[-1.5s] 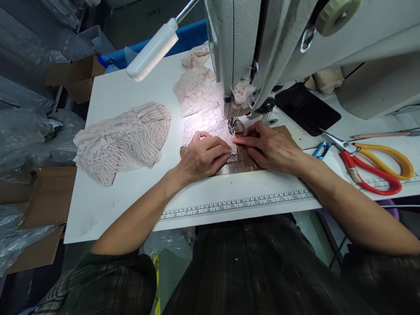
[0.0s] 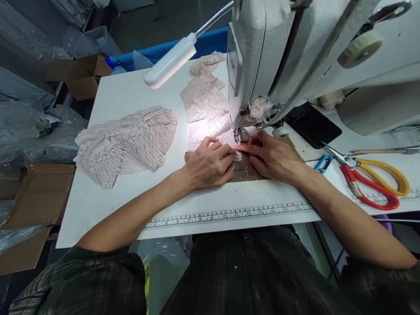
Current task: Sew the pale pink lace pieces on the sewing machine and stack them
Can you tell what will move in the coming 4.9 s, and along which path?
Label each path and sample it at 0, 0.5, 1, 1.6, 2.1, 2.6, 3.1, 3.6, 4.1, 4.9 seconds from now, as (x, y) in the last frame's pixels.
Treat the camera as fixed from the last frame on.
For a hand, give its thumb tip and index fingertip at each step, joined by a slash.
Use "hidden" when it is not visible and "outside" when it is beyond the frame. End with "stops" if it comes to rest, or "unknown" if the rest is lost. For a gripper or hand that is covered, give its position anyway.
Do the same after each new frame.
pale pink lace piece: (211, 131) (210, 130) (211, 126) (210, 122) (208, 119) (208, 119) (210, 94) (209, 117) stops
pale pink lace piece: (127, 143) (127, 143) (127, 143) (127, 143) (127, 143) (127, 143) (127, 143) (127, 143) (142, 140) (225, 207)
left hand: (233, 166)/(234, 160) (234, 166)/(235, 154) (235, 165)/(236, 149) (236, 163)/(234, 145) (237, 163)/(233, 143) (234, 159)/(235, 138) (217, 106)/(218, 112) (185, 131)/(174, 115) (112, 137)/(114, 137) (237, 220)/(232, 218)
right hand: (248, 156)/(236, 148) (247, 155)/(236, 145) (246, 157)/(236, 148) (249, 154)/(239, 148) (254, 136)/(249, 141) (257, 147)/(251, 147) (255, 150)/(249, 145) (251, 160)/(245, 150) (249, 159)/(249, 153) (239, 231)/(228, 219)

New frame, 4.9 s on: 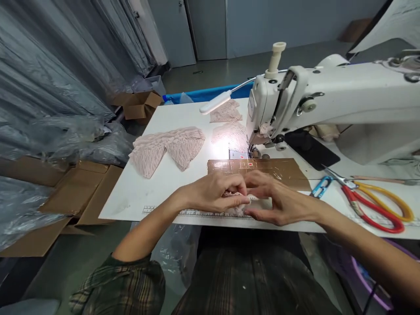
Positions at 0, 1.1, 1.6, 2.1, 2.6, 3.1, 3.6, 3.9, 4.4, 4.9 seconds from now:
pale pink lace piece: (236, 202) (257, 178) (256, 176) (237, 185) (234, 185) (231, 185) (231, 184) (232, 186) stops
left hand: (246, 203)/(242, 202) (242, 186)/(245, 171) (240, 185)/(242, 169) (243, 164)/(235, 160) (235, 173)/(230, 160) (236, 171)/(227, 157) (235, 172)/(226, 159) (234, 171)/(228, 159) stops
right hand: (247, 216)/(238, 208) (270, 159)/(274, 161) (266, 158)/(272, 164) (246, 159)/(244, 164) (255, 172)/(245, 166) (256, 175)/(244, 171) (259, 174)/(246, 171) (259, 177)/(247, 175) (255, 171)/(244, 163) (254, 173)/(244, 163)

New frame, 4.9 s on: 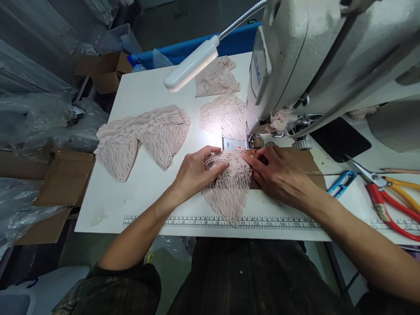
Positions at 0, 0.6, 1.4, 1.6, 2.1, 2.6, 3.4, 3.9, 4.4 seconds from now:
left hand: (228, 166)/(221, 154) (224, 164)/(220, 151) (220, 158)/(215, 147) (236, 164)/(235, 162) (243, 171)/(246, 162) (241, 163)/(250, 152) (241, 161)/(252, 149) (243, 162)/(249, 151) (243, 161)/(250, 152)
right hand: (255, 170)/(243, 156) (267, 178)/(248, 173) (261, 183)/(243, 178) (261, 183)/(243, 177) (261, 183)/(244, 178) (262, 174)/(247, 169) stops

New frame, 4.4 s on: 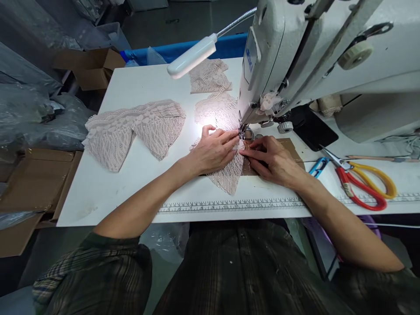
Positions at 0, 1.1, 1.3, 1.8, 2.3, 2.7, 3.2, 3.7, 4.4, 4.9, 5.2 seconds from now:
pale pink lace piece: (226, 169) (228, 155) (228, 154) (226, 151) (230, 151) (225, 143) (223, 141) stops
left hand: (235, 150)/(241, 144) (237, 153)/(240, 141) (237, 151)/(239, 139) (234, 131)/(228, 121) (232, 148)/(232, 145) (234, 170)/(234, 165) (234, 160)/(231, 165) (230, 148)/(233, 147) (234, 158)/(233, 160) (238, 168)/(236, 169) (239, 169)/(238, 169)
right hand: (250, 161)/(238, 156) (248, 155)/(239, 147) (249, 153)/(240, 146) (248, 155)/(239, 146) (260, 150)/(249, 137) (260, 150)/(250, 145) (245, 177)/(244, 166) (253, 165)/(238, 157) (253, 169)/(237, 166) (255, 153)/(240, 145) (254, 153)/(241, 146)

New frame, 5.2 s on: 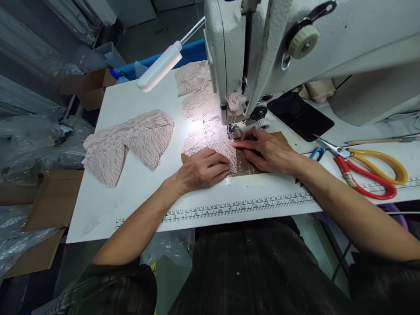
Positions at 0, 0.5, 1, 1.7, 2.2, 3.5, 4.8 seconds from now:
pale pink lace piece: (211, 142) (210, 142) (208, 139) (208, 138) (207, 135) (206, 130) (202, 123)
left hand: (229, 171)/(228, 171) (227, 176)/(228, 174) (224, 178)/(228, 176) (227, 173)/(228, 163) (228, 167)/(228, 155) (231, 162)/(226, 145) (227, 153)/(228, 137)
right hand: (245, 152)/(231, 146) (245, 156)/(231, 158) (246, 157)/(232, 157) (243, 154)/(231, 149) (240, 152)/(230, 145) (240, 151)/(230, 143) (251, 138)/(249, 142)

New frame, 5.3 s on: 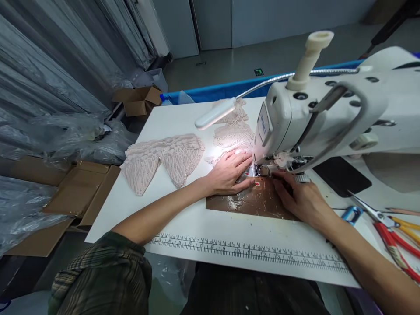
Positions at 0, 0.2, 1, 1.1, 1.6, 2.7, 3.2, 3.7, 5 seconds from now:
pale pink lace piece: (228, 155) (228, 146) (224, 154) (224, 153) (223, 153) (222, 154) (219, 154) (221, 157) (217, 182)
left hand: (254, 181)/(250, 170) (249, 160)/(247, 153) (249, 174)/(253, 165) (247, 173)/(251, 163) (243, 167)/(244, 164) (245, 164)/(243, 166) (238, 157)/(239, 159) (240, 172)/(237, 175) (256, 217)/(253, 213)

